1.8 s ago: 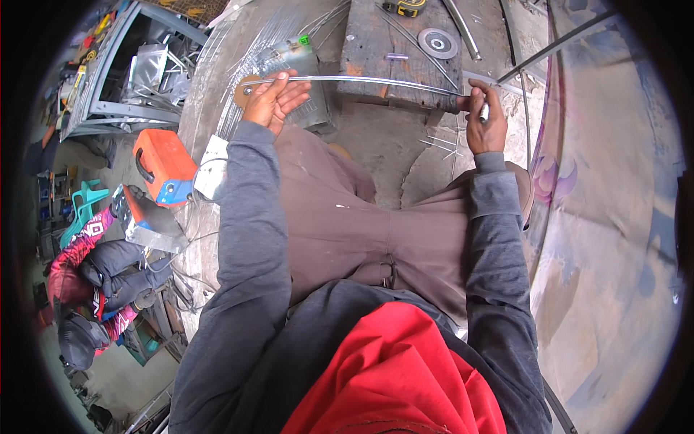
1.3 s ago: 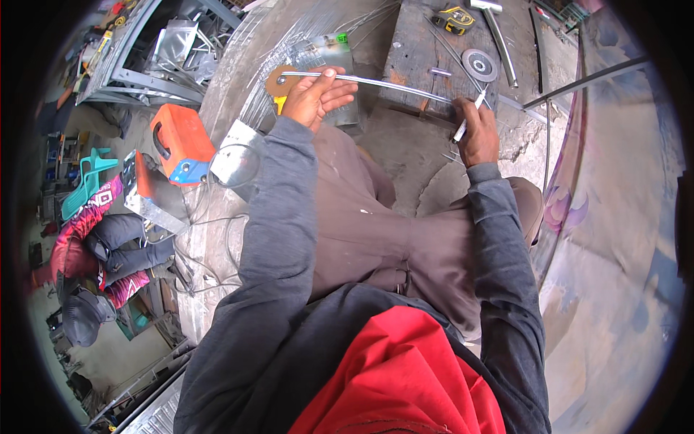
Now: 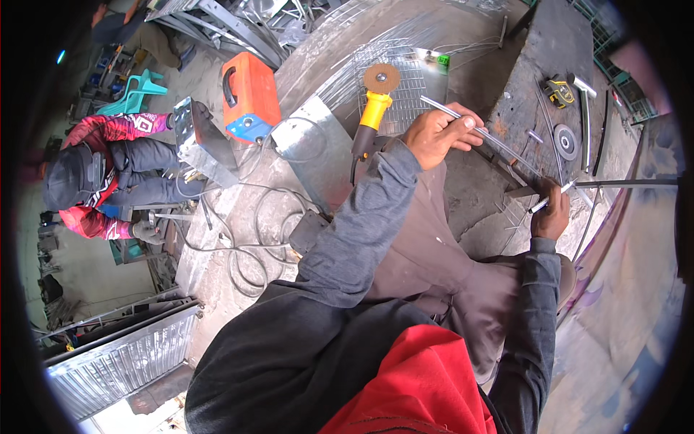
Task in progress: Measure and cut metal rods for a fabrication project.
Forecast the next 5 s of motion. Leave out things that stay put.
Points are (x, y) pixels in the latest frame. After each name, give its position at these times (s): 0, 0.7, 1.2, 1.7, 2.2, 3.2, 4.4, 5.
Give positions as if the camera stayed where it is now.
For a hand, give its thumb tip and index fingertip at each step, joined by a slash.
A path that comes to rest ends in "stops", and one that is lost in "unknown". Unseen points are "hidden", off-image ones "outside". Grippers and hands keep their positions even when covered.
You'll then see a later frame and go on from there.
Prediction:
long thin metal rod: (491, 140) (488, 135) (486, 133) (484, 127) stops
long thin metal rod: (488, 136) (485, 132) (483, 130) (481, 124) stops
left hand: (471, 119)/(477, 124) (469, 116)/(474, 123) (467, 112)/(471, 119) (462, 103)/(467, 111) (463, 101)/(467, 108) unknown

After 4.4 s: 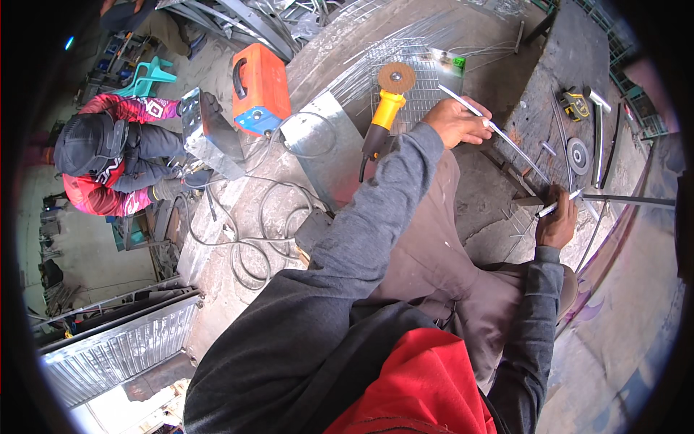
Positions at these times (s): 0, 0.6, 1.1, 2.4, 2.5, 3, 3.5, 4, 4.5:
long thin metal rod: (502, 135) (503, 135) (502, 135) (501, 133) (500, 133) (502, 132) (499, 132) (509, 143) (517, 149)
long thin metal rod: (499, 130) (500, 130) (499, 130) (498, 129) (497, 129) (499, 128) (496, 129) (507, 138) (514, 146)
white marker pen: (558, 203) (558, 202) (559, 201) (559, 201) (559, 201) (561, 202) (556, 201) (589, 248) (580, 234)
left hand: (486, 122)/(486, 116) (487, 119)/(485, 117) (490, 121)/(490, 121) (493, 125)/(492, 121) (493, 125)/(492, 122) (495, 124)/(493, 121) (489, 120)/(486, 115) (477, 114)/(480, 112) (469, 110)/(470, 106)
right hand: (553, 205)/(555, 187) (553, 200)/(555, 188) (554, 206)/(555, 186) (554, 206)/(555, 185) (554, 205)/(555, 185) (555, 209)/(556, 187) (548, 207)/(553, 188) (596, 229)/(589, 217) (578, 215)/(573, 210)

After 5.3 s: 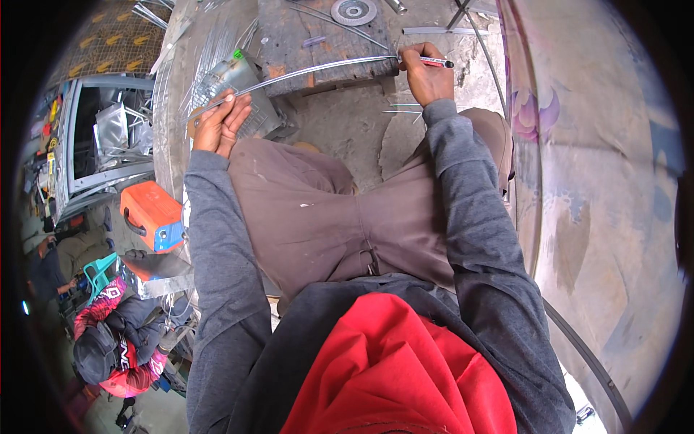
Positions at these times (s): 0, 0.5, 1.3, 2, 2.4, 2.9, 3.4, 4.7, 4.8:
long thin metal rod: (295, 74) (295, 74) (294, 75) (293, 74) (295, 75) (294, 75) (305, 66) (313, 67) (318, 67)
long thin metal rod: (290, 74) (289, 74) (288, 74) (287, 74) (289, 74) (288, 74) (296, 66) (268, 59) (279, 31)
white marker pen: (429, 61) (425, 63) (425, 63) (425, 63) (425, 64) (424, 62) (435, 60) (452, 59) (452, 58)
left hand: (228, 100)/(232, 93) (229, 100)/(233, 93) (229, 100)/(233, 94) (229, 101)/(232, 93) (229, 101)/(233, 93) (228, 101)/(232, 93) (237, 84)/(240, 81) (208, 73)/(211, 73) (214, 44)/(216, 45)
right hand: (407, 51)/(405, 55) (403, 55)/(402, 57) (403, 55)/(401, 57) (403, 55)/(401, 58) (402, 55)/(401, 58) (402, 54)/(401, 57) (419, 44)/(413, 44) (442, 33)/(428, 36) (443, 33)/(429, 36)

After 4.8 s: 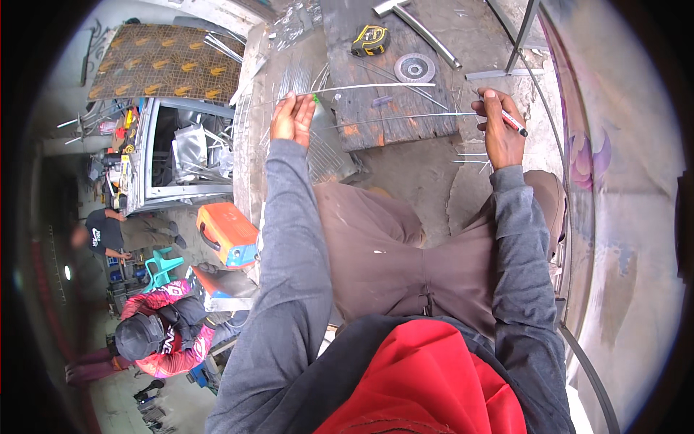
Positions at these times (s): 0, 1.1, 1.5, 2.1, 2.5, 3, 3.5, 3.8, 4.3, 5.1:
long thin metal rod: (388, 118) (407, 116) stops
long thin metal rod: (349, 87) (387, 72) stops
white marker pen: (504, 115) (504, 116) (482, 128) (487, 134) (428, 100) (377, 58) stops
yellow angle grinder: (294, 192) (294, 192) (294, 192) (294, 192) (294, 192) (294, 192) (297, 184) (297, 185) (279, 189) (536, 185)
left hand: (291, 95)/(293, 96) (383, 110)/(376, 97) (417, 132)/(413, 119) (455, 150)/(454, 143) (398, 121)/(397, 116) (328, 73)/(315, 70) (321, 192)/(297, 197) (322, 202)/(306, 207) (312, 221)/(307, 204) (486, 263)/(490, 211)
right hand: (492, 92)/(482, 95) (493, 93)/(487, 102) (462, 110)/(459, 121) (471, 115)/(442, 103) (430, 137)/(422, 131) (428, 154)/(431, 163) (446, 161)/(457, 175) (455, 163)/(462, 171) (442, 163)/(441, 156) (546, 158)/(536, 153)

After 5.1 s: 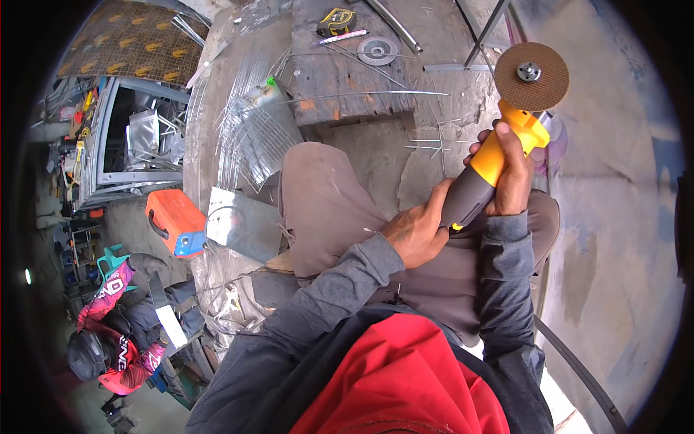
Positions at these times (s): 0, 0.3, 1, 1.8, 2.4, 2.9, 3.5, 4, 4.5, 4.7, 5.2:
long thin metal rod: (358, 93) (358, 93) (351, 94) (349, 92) (340, 93) stops
yellow angle grinder: (494, 155) (481, 164) (464, 159) (459, 155) (452, 151) stops
left hand: (445, 234)/(447, 182) (438, 231)/(436, 190) (389, 93)/(386, 89) (393, 99)/(395, 91) stops
right hand: (506, 127)/(495, 126) (486, 138)/(480, 141) (456, 146)/(456, 148) (448, 141)/(449, 142) (440, 139)/(443, 142) stops

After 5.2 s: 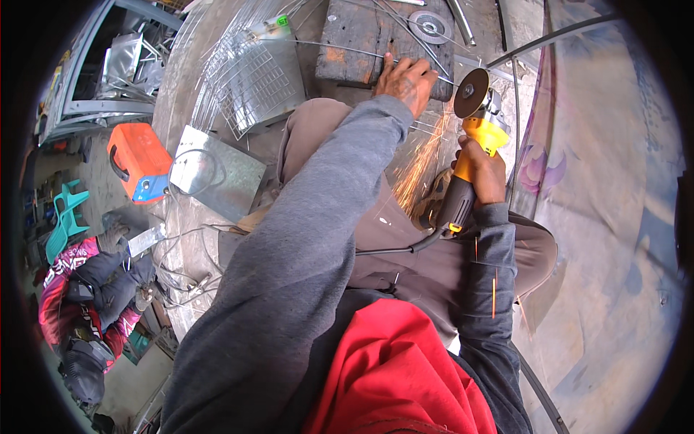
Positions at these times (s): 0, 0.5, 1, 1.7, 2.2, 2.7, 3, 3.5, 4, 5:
yellow angle grinder: (472, 155) (467, 156) (470, 153) (487, 146) (487, 114) (466, 103) (432, 100) (201, 92) (232, 92) (231, 97)
left hand: (428, 83)/(435, 75) (430, 83)/(435, 74) (430, 83)/(435, 75) (427, 90)/(438, 75) (440, 179)/(425, 151) (412, 166)/(384, 138) (416, 181)/(376, 125) (230, 112)/(220, 114) (242, 115)/(228, 121) (247, 123)/(224, 125)
right hand: (464, 141)/(463, 142) (461, 142)/(461, 145) (464, 138)/(464, 141) (490, 125)/(485, 127) (506, 93)/(487, 87) (489, 78)/(469, 73) (452, 75)/(421, 64) (384, 131)/(384, 108) (381, 142)/(386, 123) (382, 140)/(389, 126)

